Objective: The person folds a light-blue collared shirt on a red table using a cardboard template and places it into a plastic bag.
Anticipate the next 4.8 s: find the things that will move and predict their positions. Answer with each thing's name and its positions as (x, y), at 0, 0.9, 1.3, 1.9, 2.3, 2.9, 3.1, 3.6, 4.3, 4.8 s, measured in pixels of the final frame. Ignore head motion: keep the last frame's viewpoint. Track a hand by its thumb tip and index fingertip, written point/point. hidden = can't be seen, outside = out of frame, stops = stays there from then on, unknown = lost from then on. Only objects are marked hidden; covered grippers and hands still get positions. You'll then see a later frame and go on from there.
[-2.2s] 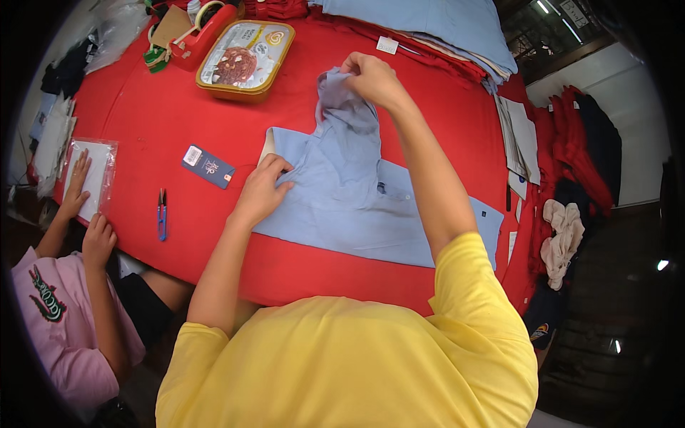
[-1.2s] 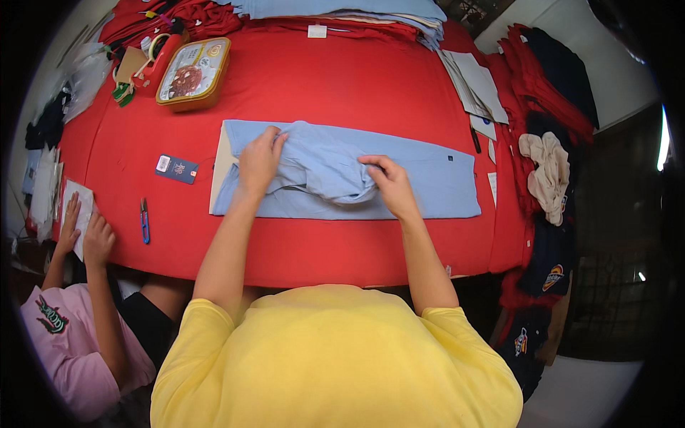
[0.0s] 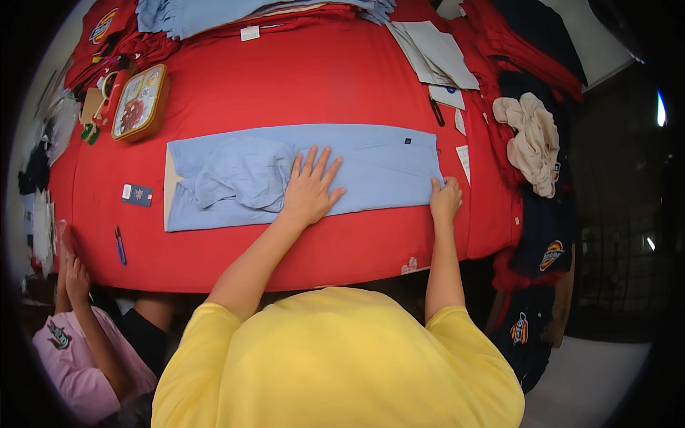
light-blue buttoned shirt: (300, 171) (272, 173) (269, 175) (217, 177) (229, 181) (257, 167) (258, 159) (265, 166) (260, 169) (243, 219)
left hand: (339, 185)/(338, 156) (320, 190)/(317, 174) (352, 167)/(334, 157) (173, 183)/(169, 185) (185, 196)/(176, 195) (247, 220)/(238, 218) (212, 203)/(202, 204) (216, 202)/(207, 206) (219, 210)/(207, 196) (164, 173)/(167, 159)
right hand: (429, 177)/(446, 177) (378, 158)/(381, 162) (358, 157)/(351, 158) (301, 173)/(293, 162) (248, 172)/(260, 134) (256, 164)/(255, 130) (246, 230)/(230, 202) (292, 228)/(295, 220) (306, 231)/(299, 221) (313, 136)/(302, 134)

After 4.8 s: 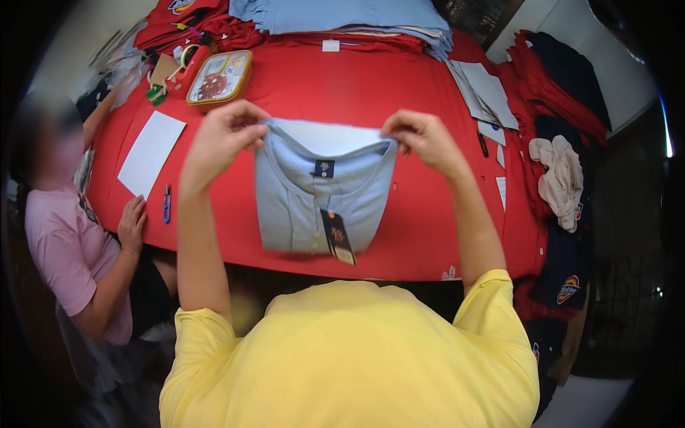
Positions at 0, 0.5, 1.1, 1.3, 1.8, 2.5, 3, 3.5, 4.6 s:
light-blue buttoned shirt: (323, 190) (317, 215) (319, 214) (318, 215) (179, 89) (113, 177) (126, 173) (132, 175) (114, 174)
left hand: (263, 131)/(267, 121) (282, 161)/(282, 156) (284, 157)/(283, 154) (284, 158)/(285, 153) (143, 105)/(140, 93) (99, 153)/(99, 149) (119, 145)/(118, 141) (121, 147)/(118, 145) (157, 99)/(155, 102)
right hand: (394, 136)/(386, 132) (357, 159)/(356, 161) (359, 157)/(359, 159) (361, 159)/(361, 161) (285, 45)/(277, 42) (133, 138)/(135, 141) (141, 125)/(143, 121) (158, 113)/(158, 108) (417, 328)/(422, 327)

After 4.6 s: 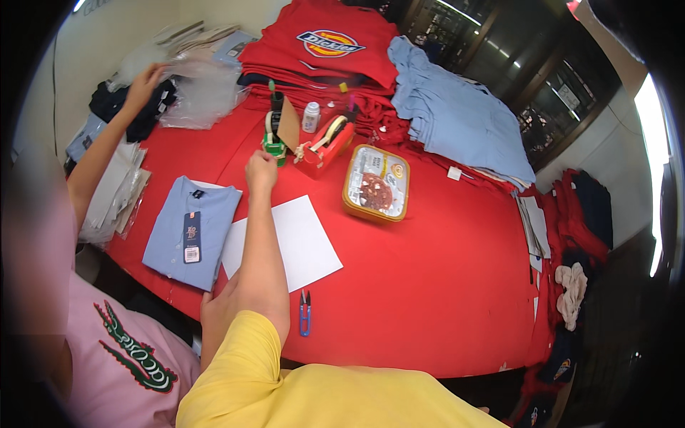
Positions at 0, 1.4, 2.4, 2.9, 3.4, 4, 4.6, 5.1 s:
light-blue buttoned shirt: (462, 116) (462, 116) (492, 142) (443, 306) (443, 321) (448, 342) outside outside
left hand: (273, 157)/(266, 156) (539, 376)/(545, 370) (430, 303)/(420, 287) (460, 254)/(447, 256) (434, 292)/(433, 283) (452, 333)/(452, 322) outside/(424, 414) outside
right hand: (468, 398)/(469, 397) (520, 327)/(522, 323) (512, 198)/(510, 198) (478, 249)/(472, 246) (457, 276)/(448, 268) (456, 349)/(456, 332) unknown

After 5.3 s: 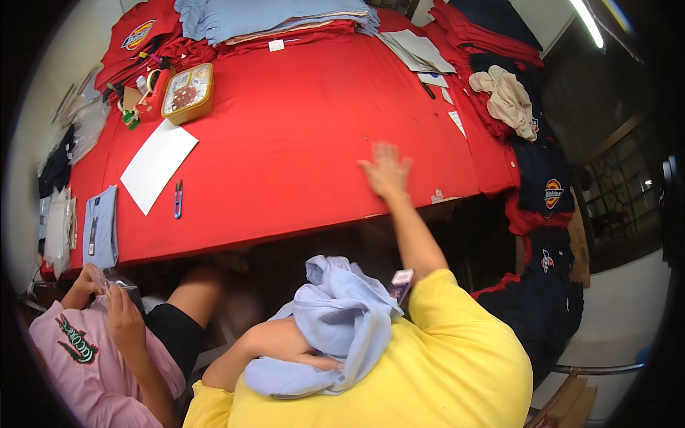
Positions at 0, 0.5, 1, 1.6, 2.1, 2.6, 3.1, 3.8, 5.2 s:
light-blue buttoned shirt: (337, 321) (365, 311) (207, 227) (333, 80) (322, 106) (335, 126) (343, 138) (328, 127) (331, 119)
left hand: (339, 371)/(354, 340) (389, 334)/(398, 311) (166, 297)/(157, 254) outside/(220, 10) (237, 118)/(225, 111) (257, 220)/(246, 226) (252, 236)/(242, 224) (245, 147)/(234, 139) (340, 83)/(335, 70)
right hand: (362, 163)/(380, 143) (465, 272)/(415, 223) (505, 205)/(516, 197) (390, 13)/(395, 9) (387, 109)/(393, 99) (434, 166)/(445, 164) (455, 191)/(459, 185) (407, 100)/(413, 99) (417, 48)/(416, 50)

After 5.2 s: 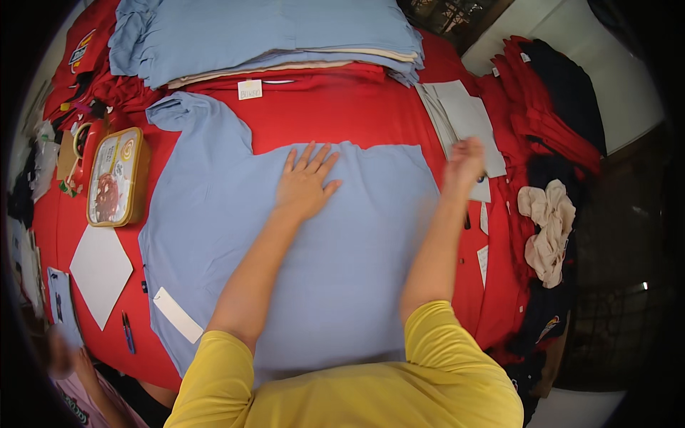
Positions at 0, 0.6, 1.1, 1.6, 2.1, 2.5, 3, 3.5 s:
light-blue buttoned shirt: (310, 251) (324, 248) (297, 252) (273, 263) (252, 269) (254, 279) (309, 270) (304, 251)
left hand: (337, 182)/(335, 153) (333, 181)/(328, 151) (248, 183)/(241, 162) (213, 223)/(196, 204) (198, 315)/(169, 295) (146, 320)/(133, 292) (148, 238)/(143, 225) (138, 229)/(136, 228)
right hand: (471, 139)/(470, 141) (394, 166)/(410, 147) (454, 136)/(476, 130) (463, 140)/(465, 134) (431, 136)/(438, 119) (425, 227)/(433, 208) (430, 294)/(447, 276) (468, 160)/(478, 145)

